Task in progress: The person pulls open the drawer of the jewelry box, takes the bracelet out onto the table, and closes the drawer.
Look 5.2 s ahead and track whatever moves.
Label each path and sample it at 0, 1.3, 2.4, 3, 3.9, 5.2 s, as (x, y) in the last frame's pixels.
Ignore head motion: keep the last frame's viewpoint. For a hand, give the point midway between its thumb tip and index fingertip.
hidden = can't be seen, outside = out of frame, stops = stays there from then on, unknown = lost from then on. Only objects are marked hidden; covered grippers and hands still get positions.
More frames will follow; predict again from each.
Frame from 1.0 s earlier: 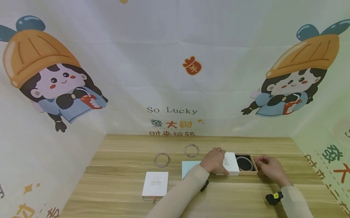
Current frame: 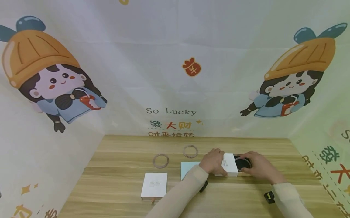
silver bangle bracelet: (243, 163) (241, 161) (231, 143) (223, 144) (220, 144) (220, 145)
right hand: (231, 161) (228, 159) (219, 138) (212, 141) (209, 141) (220, 135)

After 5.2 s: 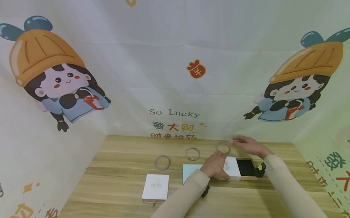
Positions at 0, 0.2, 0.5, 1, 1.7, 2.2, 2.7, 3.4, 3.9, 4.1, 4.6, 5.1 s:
right hand: (223, 138) (230, 140) (239, 146) (246, 162) (247, 164) (245, 165) (243, 164) (234, 164) (231, 164) (230, 163) (230, 155) (226, 160)

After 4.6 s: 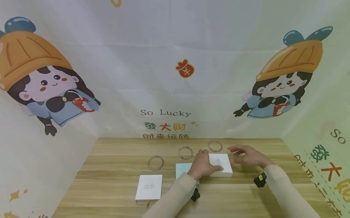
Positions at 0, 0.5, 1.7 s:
left hand: (209, 157) (210, 165) (205, 158)
right hand: (222, 152) (218, 157) (227, 166)

